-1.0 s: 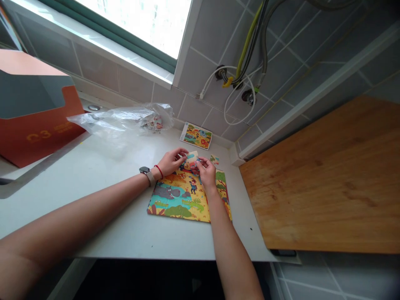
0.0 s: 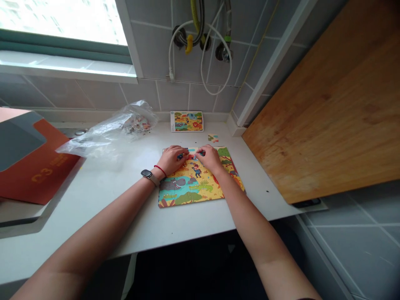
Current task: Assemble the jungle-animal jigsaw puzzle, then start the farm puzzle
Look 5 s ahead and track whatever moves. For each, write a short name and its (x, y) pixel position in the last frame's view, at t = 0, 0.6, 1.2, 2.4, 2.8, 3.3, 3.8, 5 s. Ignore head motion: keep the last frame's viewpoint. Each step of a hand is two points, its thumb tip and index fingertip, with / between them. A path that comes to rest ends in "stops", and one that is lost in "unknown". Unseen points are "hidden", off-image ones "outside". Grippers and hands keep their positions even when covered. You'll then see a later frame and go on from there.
green and yellow jigsaw piece: (213, 138) (213, 138) (213, 138) (215, 135) (188, 131) (181, 151) stops
left hand: (188, 156)/(189, 155) (187, 156)/(189, 156) (202, 170)/(202, 172) (214, 141)/(218, 132) (190, 138)/(197, 125) (184, 159)/(187, 145) (185, 159)/(186, 150) (180, 159)/(183, 152)
right hand: (196, 154)/(196, 154) (194, 154)/(193, 151) (194, 153)/(193, 155) (190, 155)/(187, 157) (199, 146)/(194, 147) (200, 145)/(196, 146) (199, 147)/(194, 148) (197, 147)/(193, 149)

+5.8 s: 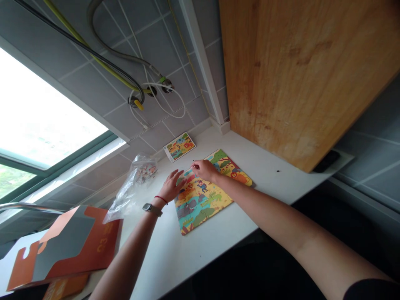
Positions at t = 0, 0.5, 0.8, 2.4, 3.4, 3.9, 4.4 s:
small clear plastic bag: (144, 170) (144, 170) (144, 170) (144, 170) (144, 170) (157, 155) (152, 180)
bunch of farm puzzle pieces: (146, 172) (146, 172) (146, 172) (146, 172) (146, 172) (162, 161) (152, 193)
left hand: (185, 180)/(184, 172) (178, 186)/(178, 180) (177, 184)/(176, 179) unknown
right hand: (192, 168)/(190, 170) (192, 172)/(189, 174) (242, 191)/(241, 177) (251, 190)/(244, 184) (145, 165)/(150, 160) (120, 147)/(130, 146) (116, 180)/(131, 174)

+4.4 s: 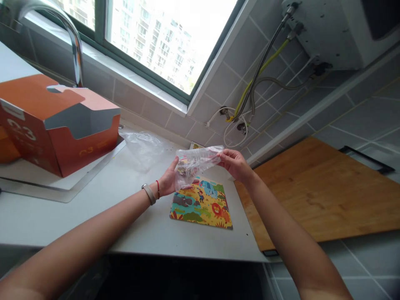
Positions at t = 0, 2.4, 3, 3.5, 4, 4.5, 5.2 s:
small clear plastic bag: (197, 163) (194, 167) (167, 149) (175, 152) stops
bunch of farm puzzle pieces: (186, 168) (206, 168) (239, 195) (234, 193) (233, 197) stops
folded puzzle picture leaflet: (196, 148) (196, 148) (196, 148) (196, 148) (196, 148) (200, 153) (198, 175)
left hand: (180, 156)/(195, 165) (171, 158)/(184, 159) (161, 148)/(154, 146) (189, 172)/(186, 151) (183, 177)/(182, 169) (190, 178)/(194, 172) (190, 178)/(194, 166)
right hand: (221, 155)/(219, 157) (197, 179)/(210, 160) (234, 198)/(236, 192) (234, 197)/(235, 182) (225, 182)/(225, 174) (206, 159)/(205, 160) (218, 182)/(216, 179)

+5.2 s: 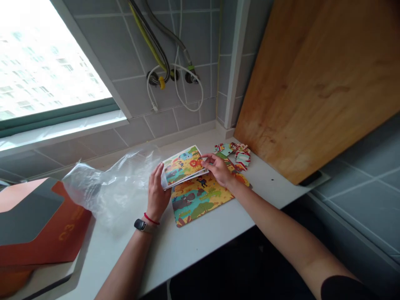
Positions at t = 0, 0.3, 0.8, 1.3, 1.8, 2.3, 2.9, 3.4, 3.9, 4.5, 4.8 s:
folded puzzle picture leaflet: (182, 167) (176, 174) (175, 178) (184, 182) (183, 182) (185, 179) (186, 183) (184, 185) (182, 195) (178, 191) (181, 185)
left hand: (172, 179)/(166, 165) (159, 174)/(161, 181) (144, 172)/(161, 172) (162, 172)/(175, 171) (159, 171)/(174, 173) (173, 181)/(168, 170) (171, 181)/(167, 170) (172, 183)/(167, 173) (156, 177)/(150, 173) (152, 172)/(149, 169) (155, 171)/(167, 172)
right hand: (200, 162)/(201, 156) (205, 160)/(201, 160) (199, 172)/(197, 173) (205, 174)/(196, 157) (203, 164)/(204, 171) (204, 162)/(207, 171) (201, 165)/(203, 164) (203, 168)/(200, 167) (207, 166)/(195, 176) (198, 184)/(193, 178) (200, 176)/(199, 174)

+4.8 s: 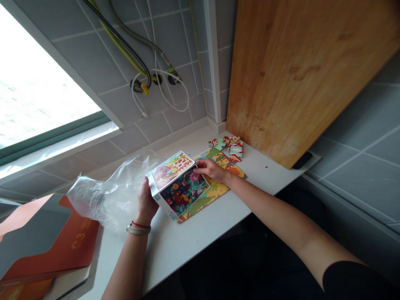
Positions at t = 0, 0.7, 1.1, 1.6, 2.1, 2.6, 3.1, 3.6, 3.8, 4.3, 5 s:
folded puzzle picture leaflet: (177, 185) (174, 180) (171, 165) (177, 167) (189, 158) (188, 156) (175, 138) (172, 136) (174, 135) (173, 140) (177, 148)
left hand: (150, 175)/(162, 174) (155, 179)/(161, 188) (158, 182)/(159, 184) (170, 183)/(147, 168) (200, 203)/(206, 200) (197, 198)/(201, 198) (201, 199)/(199, 201) (201, 198)/(199, 200) (204, 201)/(201, 195) stops
right hand: (192, 173)/(192, 171) (193, 168)/(196, 172) (200, 156)/(195, 159) (194, 165)/(197, 161) (199, 159)/(205, 157) (199, 160)/(205, 157) (187, 142)/(191, 139) (184, 139)/(186, 138) (183, 137)/(186, 137) (182, 135)/(185, 132) (182, 147)/(185, 139)

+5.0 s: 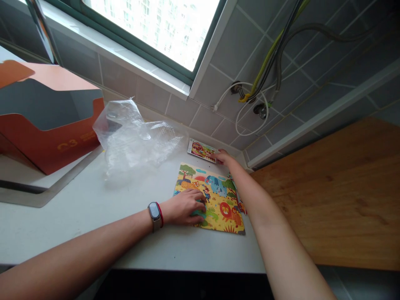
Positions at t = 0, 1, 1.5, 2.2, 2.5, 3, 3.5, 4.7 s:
folded puzzle picture leaflet: (202, 151) (208, 138) (208, 138) (206, 137) stops
left hand: (203, 221)/(205, 214) (205, 214)/(204, 213) stops
right hand: (208, 155)/(214, 151) (215, 146)/(218, 144) (211, 149)/(214, 146) (214, 143)/(215, 143) (211, 144)/(215, 145) (208, 149)/(213, 146) (210, 146)/(213, 146) (214, 141)/(213, 145)

